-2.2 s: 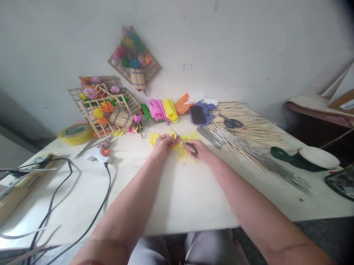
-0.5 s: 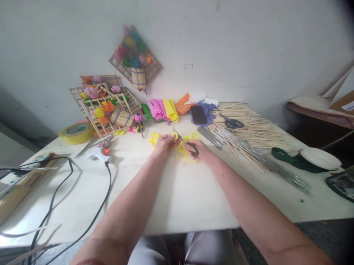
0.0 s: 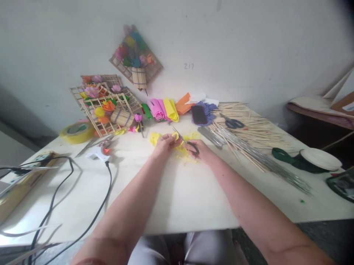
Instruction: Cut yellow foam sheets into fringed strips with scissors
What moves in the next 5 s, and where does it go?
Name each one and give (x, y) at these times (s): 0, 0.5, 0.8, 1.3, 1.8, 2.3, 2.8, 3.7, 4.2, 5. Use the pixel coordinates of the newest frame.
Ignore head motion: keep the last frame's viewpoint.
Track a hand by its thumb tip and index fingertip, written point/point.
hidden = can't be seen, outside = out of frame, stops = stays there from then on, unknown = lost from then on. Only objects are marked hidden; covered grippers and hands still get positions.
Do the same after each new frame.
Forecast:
black-handled scissors: (186, 141) (186, 141) (185, 141) (190, 139) (194, 136) stops
small yellow foam piece: (175, 136) (174, 135) (174, 135) (174, 133) (164, 132) hidden hidden hidden hidden hidden
left hand: (177, 136)/(176, 137) (176, 135)/(175, 137) (176, 135)/(175, 137) (174, 134)/(175, 133) (163, 130)/(162, 130) (163, 135)/(163, 131) (189, 150)/(188, 145) (185, 142)/(184, 145) (185, 140)/(183, 142) (183, 137)/(180, 139)
right hand: (184, 145)/(188, 149) (183, 146)/(188, 150) (183, 146)/(188, 149) (186, 142)/(191, 146) (188, 140)/(191, 140) (197, 143)/(196, 137) (197, 143)/(195, 136) unknown

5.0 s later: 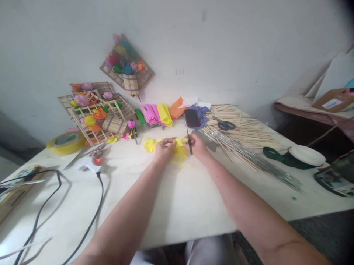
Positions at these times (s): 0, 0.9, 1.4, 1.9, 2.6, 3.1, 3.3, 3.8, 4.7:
black-handled scissors: (189, 138) (189, 136) (188, 138) (185, 141) (182, 146) stops
small yellow foam piece: (180, 142) (181, 145) (178, 143) (171, 140) stops
left hand: (177, 142)/(174, 144) (181, 148)/(177, 150) (176, 142)/(173, 145) (171, 140)/(168, 142) stops
right hand: (183, 145)/(184, 138) (183, 144)/(185, 136) (182, 145)/(184, 139) (182, 146)/(184, 147) (181, 150)/(182, 153) stops

